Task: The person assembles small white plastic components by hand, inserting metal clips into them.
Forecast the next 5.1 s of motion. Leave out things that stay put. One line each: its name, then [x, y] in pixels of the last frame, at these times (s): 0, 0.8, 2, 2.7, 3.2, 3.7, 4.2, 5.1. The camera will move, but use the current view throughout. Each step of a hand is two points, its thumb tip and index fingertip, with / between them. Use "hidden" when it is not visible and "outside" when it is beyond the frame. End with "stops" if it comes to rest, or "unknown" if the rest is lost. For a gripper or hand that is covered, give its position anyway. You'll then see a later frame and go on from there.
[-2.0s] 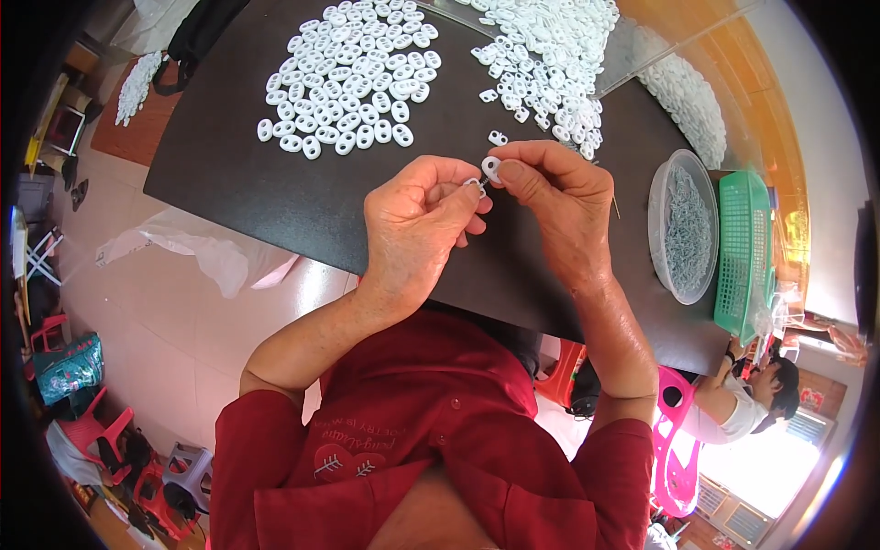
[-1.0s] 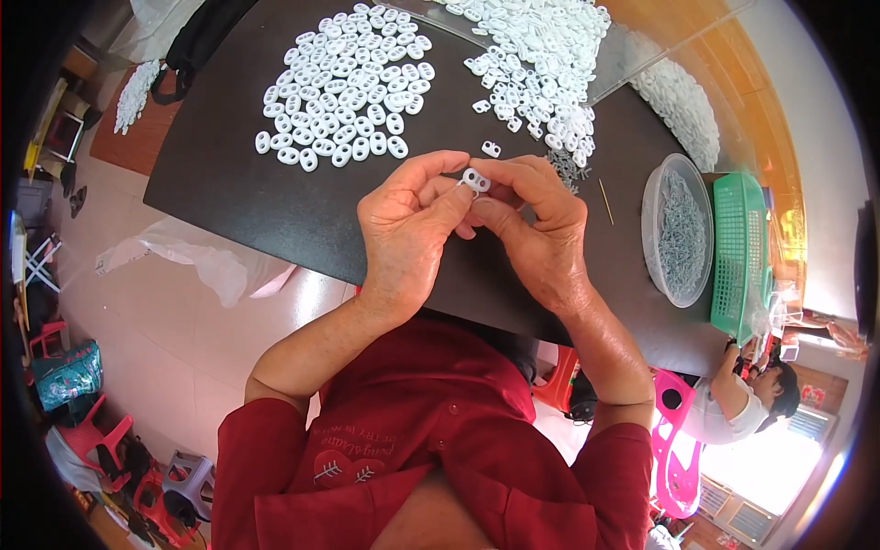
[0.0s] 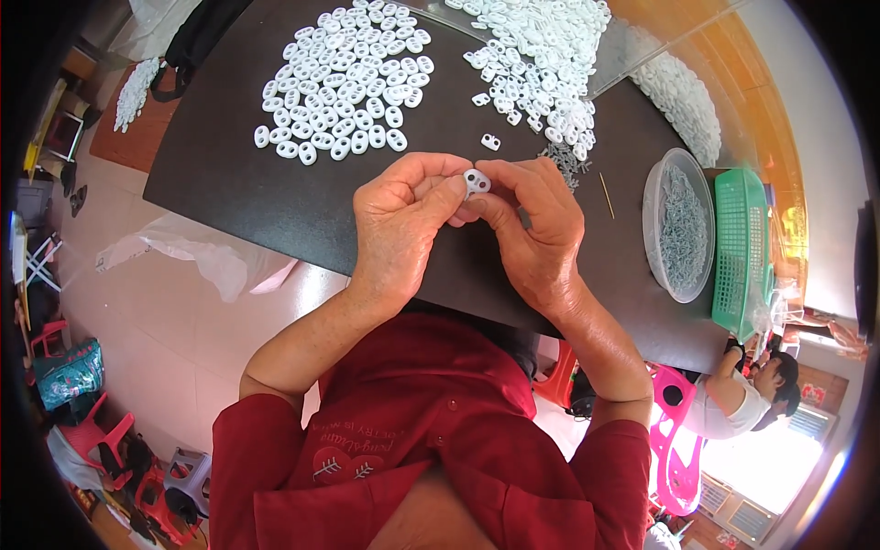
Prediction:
white oval two-hole plastic shell: [477, 181] [482, 188] [487, 196] [480, 200] [479, 199] [483, 215] [484, 232] hidden
small white plastic insert: [469, 192] [479, 201] [485, 213] [479, 212] [478, 213] [481, 228] [485, 239] hidden
left hand: [460, 181]/[468, 169] [463, 195]/[473, 165] [471, 206]/[483, 178] [470, 208]/[479, 184] [465, 205]/[476, 180] [464, 221]/[477, 197] [472, 231]/[480, 216] [569, 386]/[586, 375]
right hand: [479, 197]/[484, 167] [476, 211]/[486, 174] [479, 221]/[493, 188] [480, 217]/[488, 185] [479, 220]/[485, 186] [473, 226]/[495, 201] [474, 235]/[495, 213] [712, 112]/[713, 106]

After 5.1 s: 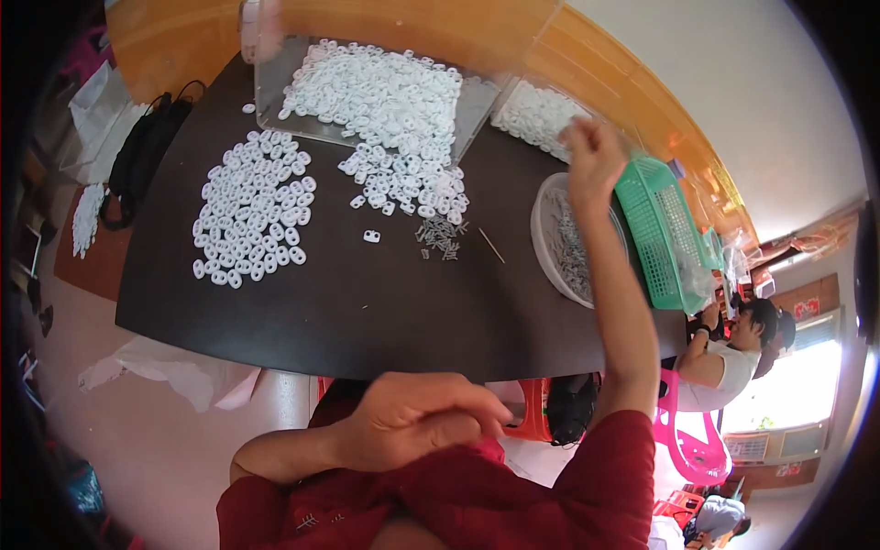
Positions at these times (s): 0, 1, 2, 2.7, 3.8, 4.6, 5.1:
small white plastic insert: [371, 236] [369, 232] [386, 321] [366, 301] [357, 306] [357, 283] [352, 287]
left hand: [472, 412]/[489, 400] [502, 474]/[521, 479] [390, 318]/[392, 317] [370, 302]/[372, 300] [365, 309]/[367, 302] [366, 283]/[370, 278] [366, 287]/[368, 284]
right hand: [573, 128]/[574, 121] [387, 233]/[379, 218] [428, 318]/[412, 299] [439, 241]/[432, 230] [398, 220]/[401, 221] [387, 288]/[384, 273] [380, 292]/[378, 274]

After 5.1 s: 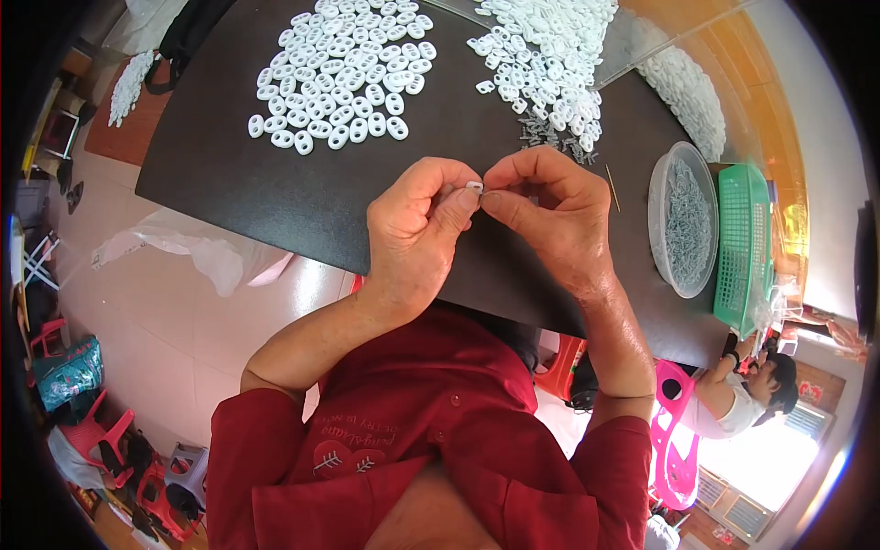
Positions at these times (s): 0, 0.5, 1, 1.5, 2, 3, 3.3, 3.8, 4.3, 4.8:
small white plastic insert: [474, 188] [471, 184] [462, 186] [458, 177] [457, 175] [468, 176] [463, 177] [461, 174] [467, 177] [481, 178]
white oval two-hole plastic shell: hidden hidden hidden hidden [507, 93] [496, 158] [487, 162] [472, 165] [479, 168] [486, 167]
small metal spring clip: [481, 194] [480, 187] [476, 183] [471, 179] [472, 176] [481, 171] [475, 172] hidden hidden hidden
left hand: [476, 193]/[478, 189] [472, 188]/[476, 177] [464, 189]/[470, 179] [456, 182]/[465, 160] [454, 180]/[465, 160] [470, 180]/[476, 162] [466, 181]/[473, 163] [470, 183]/[469, 148] [472, 184]/[473, 145] [476, 179]/[481, 148]
right hand: [489, 202]/[492, 181] [489, 185]/[493, 165] [479, 184]/[486, 172] [535, 96]/[531, 84] [516, 99]/[518, 90] [508, 163]/[497, 142] [497, 165]/[489, 144] [489, 175]/[481, 154] [493, 180]/[486, 153] [490, 194]/[492, 152]

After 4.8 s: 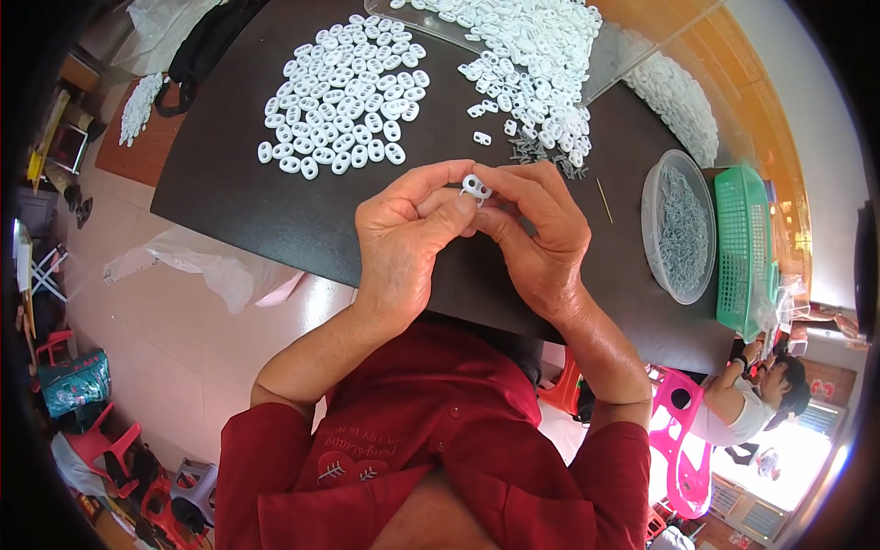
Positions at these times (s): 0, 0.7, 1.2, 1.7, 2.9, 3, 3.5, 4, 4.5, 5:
small white plastic insert: [472, 198] [472, 208] [473, 211] [475, 219] [478, 231] stops
white oval two-hole plastic shell: [476, 187] [471, 193] [473, 196] [475, 205] [480, 221] [480, 221] [479, 218] stops
left hand: [466, 198]/[471, 170] [464, 205]/[469, 170] [461, 208]/[467, 177] [463, 221]/[468, 189] [468, 230]/[475, 203] [467, 230]/[476, 203] [468, 226]/[474, 197] [463, 225]/[470, 193] [464, 226]/[475, 198] [458, 223]/[467, 192]
right hand: [481, 212]/[480, 173] [475, 218]/[477, 180] [472, 223]/[478, 179] [480, 221]/[485, 186] [486, 229]/[489, 206] [485, 230]/[488, 208] [497, 224]/[496, 206] stops

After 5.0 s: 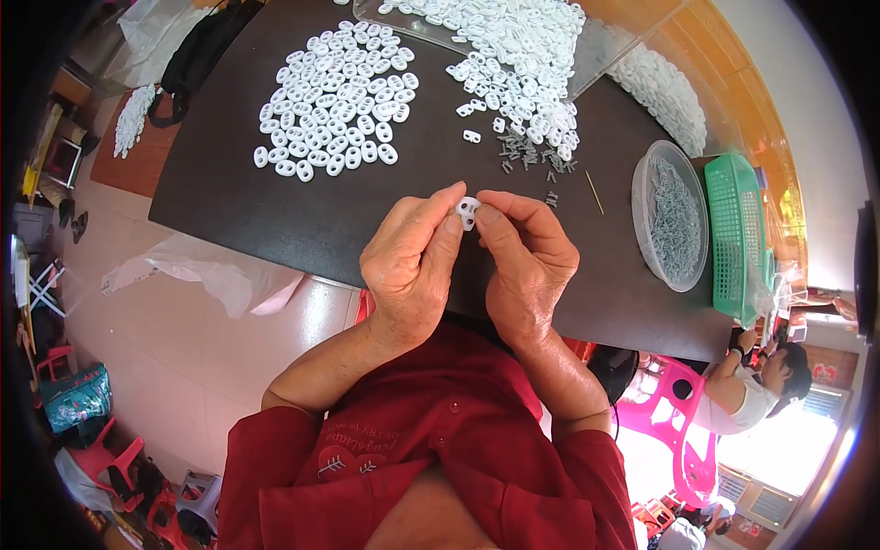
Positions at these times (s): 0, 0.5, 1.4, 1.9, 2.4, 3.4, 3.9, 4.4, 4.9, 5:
small white plastic insert: [467, 223] [461, 223] [466, 226] [469, 232] [469, 229] [471, 240] [472, 241] [478, 241] [480, 249] [480, 250]
white oval two-hole plastic shell: [469, 208] [464, 210] [467, 213] [470, 221] [470, 219] [473, 232] [472, 235] [480, 231] [480, 243] [480, 245]
left hand: [451, 218]/[459, 188] [449, 220]/[456, 192] [455, 226]/[462, 195] [464, 229]/[468, 201] [465, 232]/[468, 201] [461, 236]/[466, 216] [459, 231]/[466, 217] [463, 235]/[472, 216] [464, 244]/[472, 224] [466, 245]/[474, 226]
right hand: [486, 212]/[486, 197] [480, 220]/[480, 202] [469, 236]/[477, 204] [475, 238]/[482, 208] [473, 237]/[479, 205] [470, 243]/[483, 219] [466, 238]/[483, 220] [475, 238]/[488, 219] [478, 244]/[494, 226] [477, 248]/[493, 229]

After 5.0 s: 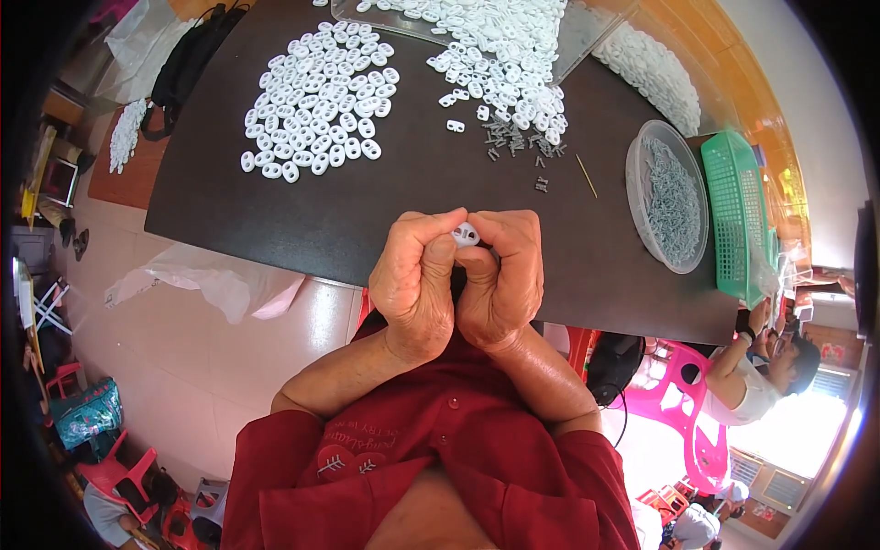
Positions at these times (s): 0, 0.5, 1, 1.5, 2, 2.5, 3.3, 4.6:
small white plastic insert: [465, 239] [464, 243] [482, 223] hidden hidden hidden hidden hidden
white oval two-hole plastic shell: [465, 234] [464, 238] [482, 220] hidden hidden hidden hidden hidden
small white plastic insert: [455, 126] [455, 126] [455, 126] [455, 126] hidden hidden hidden [434, 179]
left hand: [449, 235]/[458, 215] [445, 239]/[454, 222] [459, 229]/[454, 183] [443, 211]/[445, 184] [451, 133]/[462, 127] [434, 150]/[443, 150] [434, 179]/[448, 163] [430, 189]/[426, 183]
right hand: [462, 237]/[477, 217] [454, 244]/[472, 225] [502, 220]/[505, 207] [713, 41]/[719, 39] [582, 98]/[583, 88] [700, 144]/[702, 143] [678, 147]/[683, 152] [530, 124]/[527, 116]

